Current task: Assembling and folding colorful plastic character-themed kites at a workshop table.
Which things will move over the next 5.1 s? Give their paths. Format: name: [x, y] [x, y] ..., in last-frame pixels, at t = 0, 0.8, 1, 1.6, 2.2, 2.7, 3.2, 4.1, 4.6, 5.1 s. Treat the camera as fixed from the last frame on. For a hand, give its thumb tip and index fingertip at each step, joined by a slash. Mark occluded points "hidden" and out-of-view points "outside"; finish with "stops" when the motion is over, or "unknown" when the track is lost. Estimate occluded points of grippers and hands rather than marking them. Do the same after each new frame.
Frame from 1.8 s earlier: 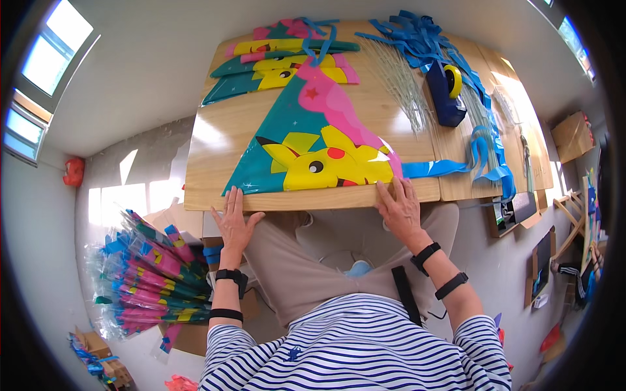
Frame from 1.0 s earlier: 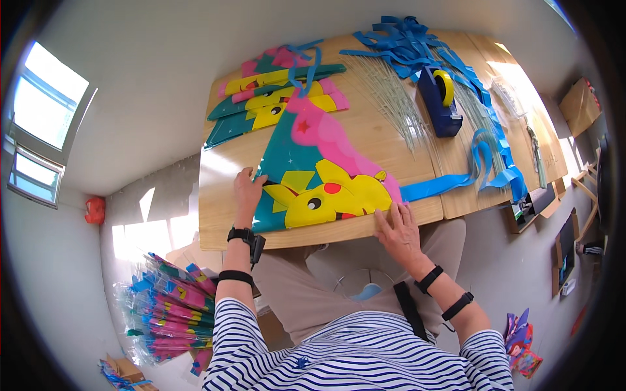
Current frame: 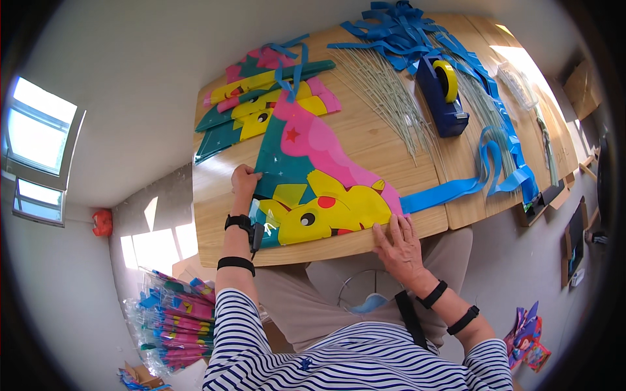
left hand: [259, 175]/[252, 175] [257, 173]/[248, 177] [273, 186]/[262, 173] [334, 266]/[312, 232] [317, 275]/[291, 240] [280, 268]/[255, 239] [259, 253]/[234, 235] [329, 254]/[320, 231] [371, 244]/[370, 222] [375, 245]/[371, 222]
right hand: [378, 251]/[378, 225] [379, 251]/[380, 225] [382, 248]/[382, 223] [384, 241]/[383, 218] [341, 262]/[328, 228] [347, 261]/[330, 228] [344, 262]/[330, 229] [385, 255]/[393, 216] [421, 224]/[433, 203] [455, 169]/[460, 173]

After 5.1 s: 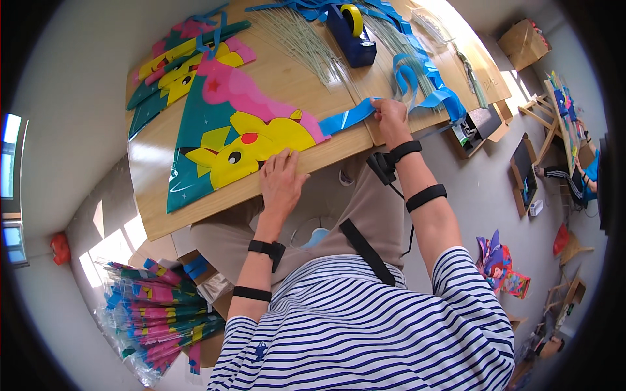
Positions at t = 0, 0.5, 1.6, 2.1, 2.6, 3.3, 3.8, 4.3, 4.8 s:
blue ribbon kite tail: [391, 100] [391, 93] [236, 136] [242, 157] [242, 157] [240, 162] [238, 167] [240, 169] [233, 169]
left hand: [305, 176]/[296, 153] [305, 176]/[296, 153] [254, 150]/[244, 144] [207, 161]/[210, 156] [196, 164]/[200, 159] [194, 166]/[204, 168] [199, 165]/[207, 167] [202, 163]/[211, 164] [177, 174]/[185, 174]
right hand: [372, 98]/[378, 101] [396, 76]/[394, 73] [216, 193]/[208, 188] [313, 143]/[314, 118] [327, 137]/[320, 112] [323, 131]/[320, 117] [314, 139]/[309, 134] [289, 164]/[287, 133] [279, 185]/[272, 148]

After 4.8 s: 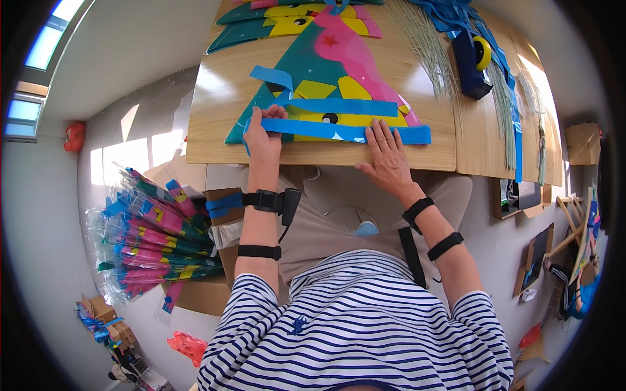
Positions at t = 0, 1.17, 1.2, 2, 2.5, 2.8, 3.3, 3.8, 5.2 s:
blue ribbon kite tail: [315, 128] [300, 136] [301, 136] [313, 134] [312, 137] [310, 137] [315, 135] [315, 135] [322, 132]
left hand: [254, 106]/[263, 111] [235, 134]/[227, 122] [244, 136]/[237, 123] [253, 131]/[244, 127] [253, 134]/[245, 131] [253, 136]/[244, 131] [271, 136]/[273, 129] [293, 154]/[294, 137] [294, 154]/[293, 135]

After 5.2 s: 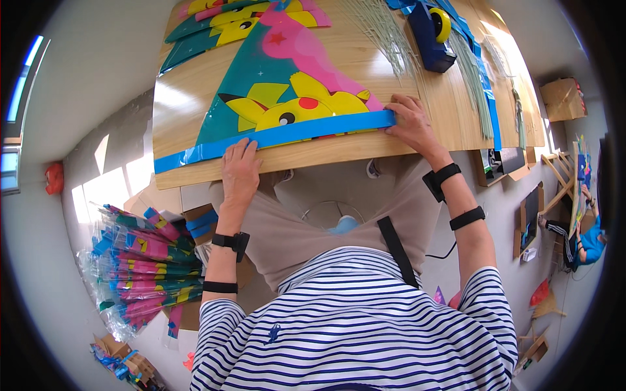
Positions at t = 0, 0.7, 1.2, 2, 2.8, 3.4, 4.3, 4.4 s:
blue ribbon kite tail: [284, 134] [279, 135] [232, 142] [210, 147] [244, 128] [323, 118] [317, 132] [321, 133]
left hand: [258, 162]/[254, 143] [262, 161]/[257, 142] [277, 155]/[267, 139] [280, 150]/[272, 139] [282, 159]/[262, 139] [280, 160]/[256, 138] [285, 160]/[261, 144] [287, 159]/[263, 144]
right hand: [388, 130]/[388, 106] [346, 159]/[347, 123] [247, 154]/[240, 134] [213, 147]/[211, 140] [300, 54]/[289, 53] [409, 64]/[408, 61] [424, 98]/[423, 100] [440, 99]/[440, 101]

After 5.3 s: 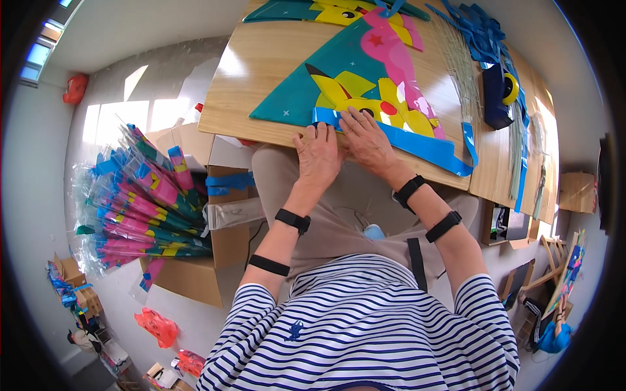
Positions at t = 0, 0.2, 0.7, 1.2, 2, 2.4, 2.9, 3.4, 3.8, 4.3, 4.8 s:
left hand: [343, 152]/[331, 127] [342, 152]/[330, 127] [309, 137]/[303, 127] [320, 116]/[319, 107] [324, 118]/[322, 110] [323, 119]/[324, 112] [316, 117]/[316, 110] [318, 106]/[319, 102] [331, 121]/[332, 115] [330, 126]/[329, 117] [334, 126]/[330, 117]
right hand: [348, 145]/[341, 121] [346, 145]/[340, 123] [343, 147]/[338, 125] [343, 148]/[338, 125] [346, 152]/[344, 126] [344, 154]/[346, 126] [334, 160]/[336, 125] [335, 159]/[336, 126] [339, 153]/[341, 124] [401, 156]/[397, 156] [468, 164]/[475, 165]

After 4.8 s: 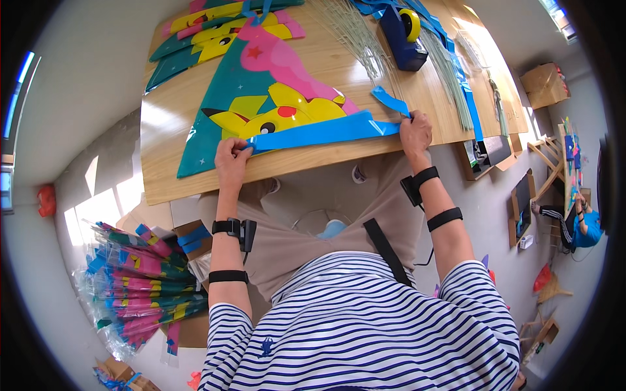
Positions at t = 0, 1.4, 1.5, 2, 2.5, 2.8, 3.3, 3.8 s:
blue ribbon kite tail: [323, 133] [325, 124] [316, 128] [315, 128] [312, 128] [314, 129] [292, 134] [299, 133]
left hand: [251, 150]/[243, 145] [264, 143]/[249, 146] [259, 144]/[249, 145] [241, 139]/[247, 145] [247, 136]/[243, 148] [253, 139]/[246, 147] [253, 145]/[245, 148] [251, 146]/[243, 149]
right hand: [402, 119]/[411, 115] [287, 137]/[292, 131] [284, 142]/[287, 133] [280, 146]/[280, 126] [282, 146]/[280, 126] [284, 145]/[282, 125] [323, 113]/[329, 102] [340, 113]/[344, 108]

